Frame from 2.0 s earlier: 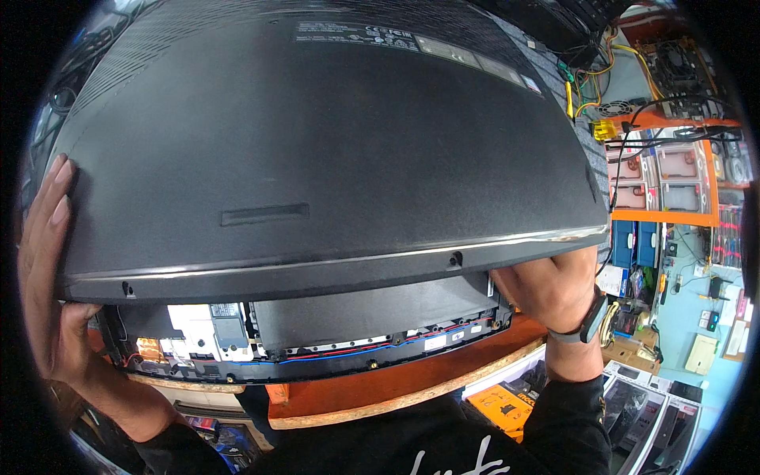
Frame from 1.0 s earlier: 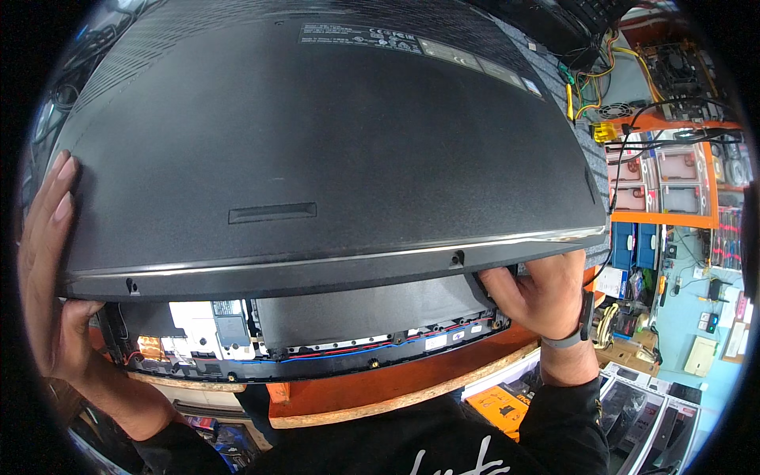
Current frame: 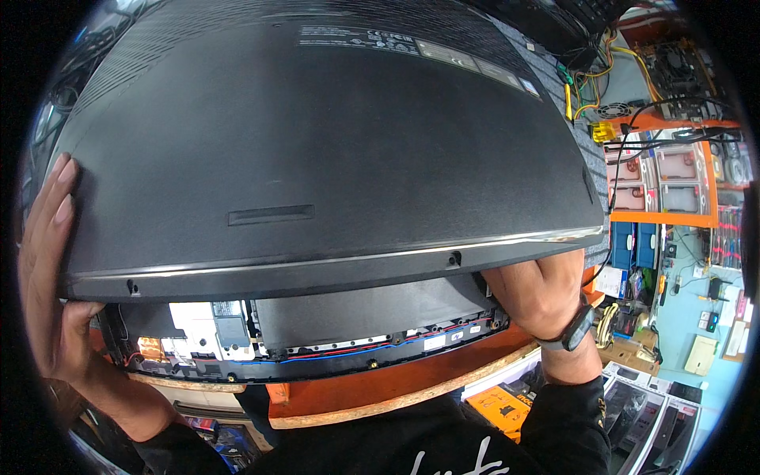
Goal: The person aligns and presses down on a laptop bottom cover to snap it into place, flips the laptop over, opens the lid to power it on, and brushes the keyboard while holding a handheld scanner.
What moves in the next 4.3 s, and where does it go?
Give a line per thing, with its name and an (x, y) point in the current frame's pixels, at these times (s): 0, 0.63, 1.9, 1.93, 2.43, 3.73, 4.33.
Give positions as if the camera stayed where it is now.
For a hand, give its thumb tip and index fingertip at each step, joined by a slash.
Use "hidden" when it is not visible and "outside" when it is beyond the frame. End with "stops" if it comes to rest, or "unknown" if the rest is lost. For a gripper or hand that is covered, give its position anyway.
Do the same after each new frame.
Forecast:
right hand: (489, 261)/(480, 240) (471, 267)/(473, 241) (511, 234)/(506, 217) (510, 235)/(505, 217) (508, 232)/(495, 225) (511, 236)/(499, 225) (506, 241)/(495, 229)

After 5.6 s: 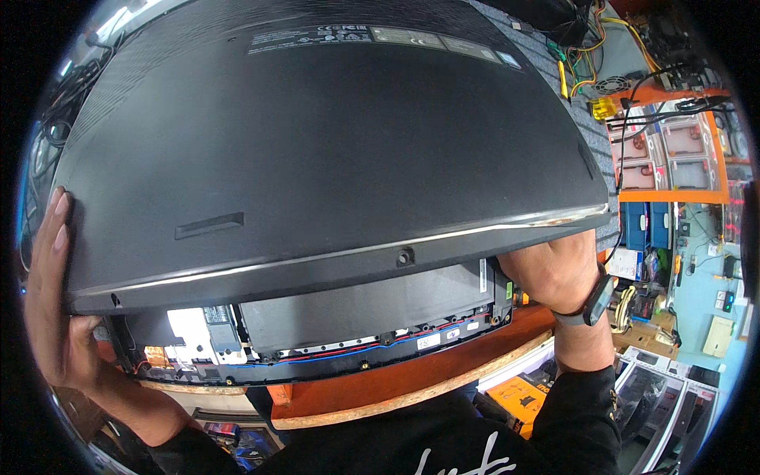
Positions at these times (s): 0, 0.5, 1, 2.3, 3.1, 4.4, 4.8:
black laptop bottom cover: (306, 145) (308, 145) (309, 145) (313, 135) hidden (311, 128) (312, 127)
right hand: (504, 226)/(482, 213) (499, 237)/(480, 219) (487, 254)/(483, 240) (483, 249)/(471, 237) (489, 246)/(483, 241) (472, 241)/(469, 228) (467, 244)/(469, 236)

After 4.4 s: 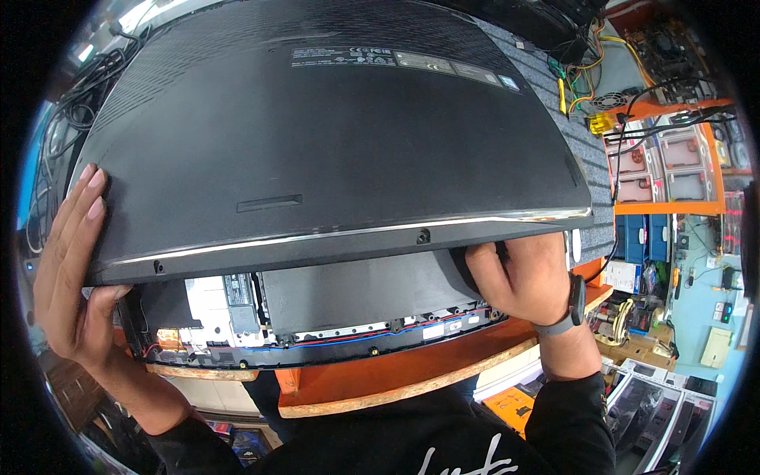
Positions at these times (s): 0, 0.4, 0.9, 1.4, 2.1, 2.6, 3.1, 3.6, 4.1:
black laptop bottom cover: (335, 133) (335, 133) (333, 134) (340, 108) (298, 92) (259, 127) (516, 198) (329, 232) (262, 214)
left hand: (127, 290)/(101, 197) (128, 294)/(101, 200) (126, 292)/(98, 202) (139, 259)/(114, 185) (93, 174)/(111, 165) (81, 200)/(100, 184) (53, 208)/(72, 212) (70, 246)/(87, 237) (108, 281)/(109, 248)
right hand: (476, 239)/(473, 228) (470, 243)/(472, 235) (506, 240)/(502, 217) (567, 141)/(522, 124) (552, 139)/(518, 113) (568, 163)/(534, 129) (591, 151)/(566, 133) (581, 194)/(553, 161) (527, 230)/(520, 187)

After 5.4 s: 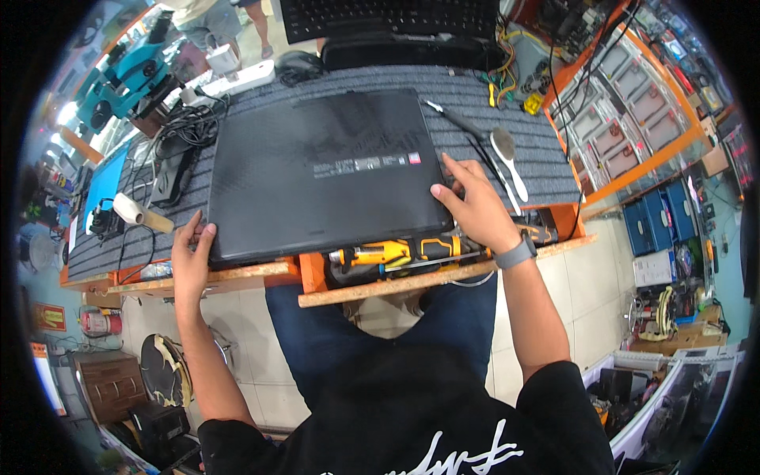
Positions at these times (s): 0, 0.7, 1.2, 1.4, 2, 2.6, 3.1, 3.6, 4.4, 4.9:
black laptop bottom cover: (323, 172) (322, 177) (318, 175) (319, 178) (324, 176) (322, 165) (328, 166) (331, 165) (328, 28) outside
black laptop: (327, 184) (327, 184) (327, 184) (327, 184) (327, 184) (327, 184) (329, 177) (339, 173) (346, 45) (386, 10)
left hand: (211, 227)/(202, 215) (301, 128)/(287, 103) (251, 134)/(237, 118) (249, 135)/(236, 120) (259, 142)/(241, 121) (289, 248)/(273, 182) (296, 132)/(284, 108) (336, 98)/(307, 110) (228, 51)/(253, 51) unknown
right hand: (439, 189)/(444, 161) (315, 124)/(318, 95) (379, 109)/(399, 85) (379, 107)/(398, 85) (388, 122)/(406, 96) (384, 224)/(375, 176) (456, 221)/(469, 233) (456, 207)/(453, 233) outside outside

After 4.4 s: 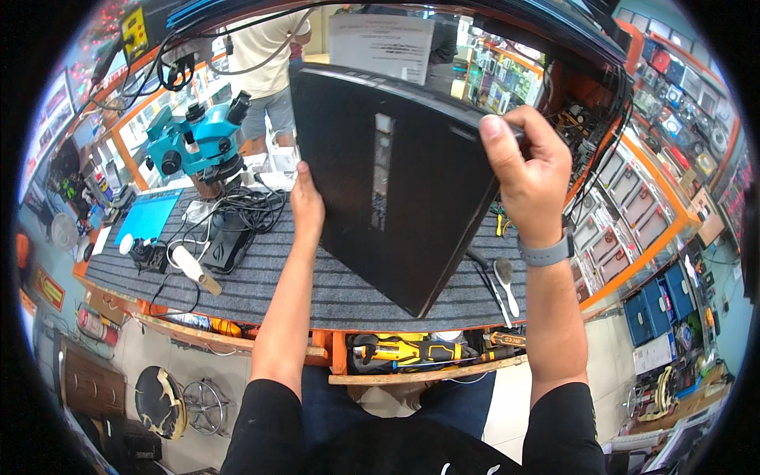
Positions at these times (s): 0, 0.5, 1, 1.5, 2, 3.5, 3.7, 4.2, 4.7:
black laptop bottom cover: (386, 184) (360, 147) (444, 260) hidden hidden (324, 219) (326, 216) (326, 225) hidden
black laptop: (392, 188) (425, 193) (409, 236) (364, 197) (343, 201) (361, 178) (360, 177) (357, 189) (293, 201)
left hand: (299, 165)/(314, 164) (488, 219)/(491, 127) (476, 177)/(478, 117) (404, 139)/(382, 68) (376, 242)/(320, 160) (289, 98)/(287, 79) (286, 103)/(286, 88) (289, 142)/(307, 142) (273, 203)/(301, 205)
right hand: (481, 121)/(494, 139) (487, 144)/(475, 148) (469, 204)/(452, 182) (489, 127)/(479, 124) (478, 105)/(467, 105) (326, 70)/(305, 73) (332, 77)/(308, 86) (326, 133)/(312, 135) (319, 171)/(308, 167)

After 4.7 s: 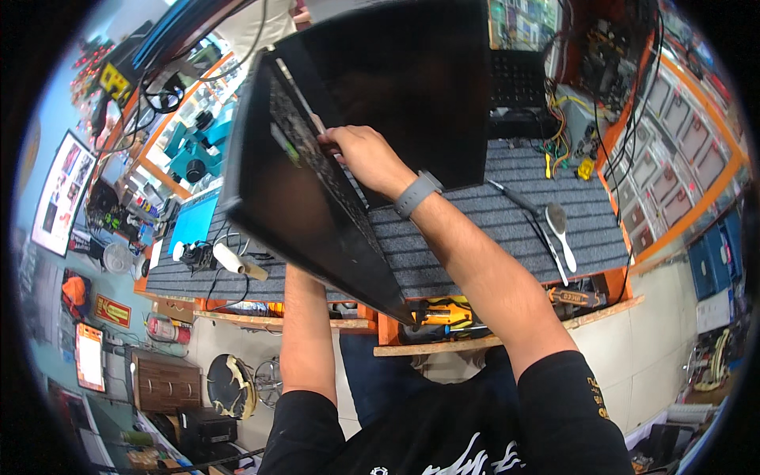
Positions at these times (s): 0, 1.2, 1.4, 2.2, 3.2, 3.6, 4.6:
black laptop: (332, 172) (306, 183) (305, 185) (308, 182) (366, 196) (362, 196) (375, 169)
left hand: (304, 182)/(335, 176) (325, 264)/(338, 256) (329, 267)/(340, 259) (339, 267)/(343, 259) (336, 304)/(331, 304) (304, 290)/(302, 293) (192, 94)/(223, 81)
right hand: (339, 141)/(330, 139) (370, 197)/(364, 197) (374, 202)/(364, 204) (395, 229)/(390, 233) (390, 313)/(417, 305) (379, 301)/(413, 297) (430, 309)/(434, 317)

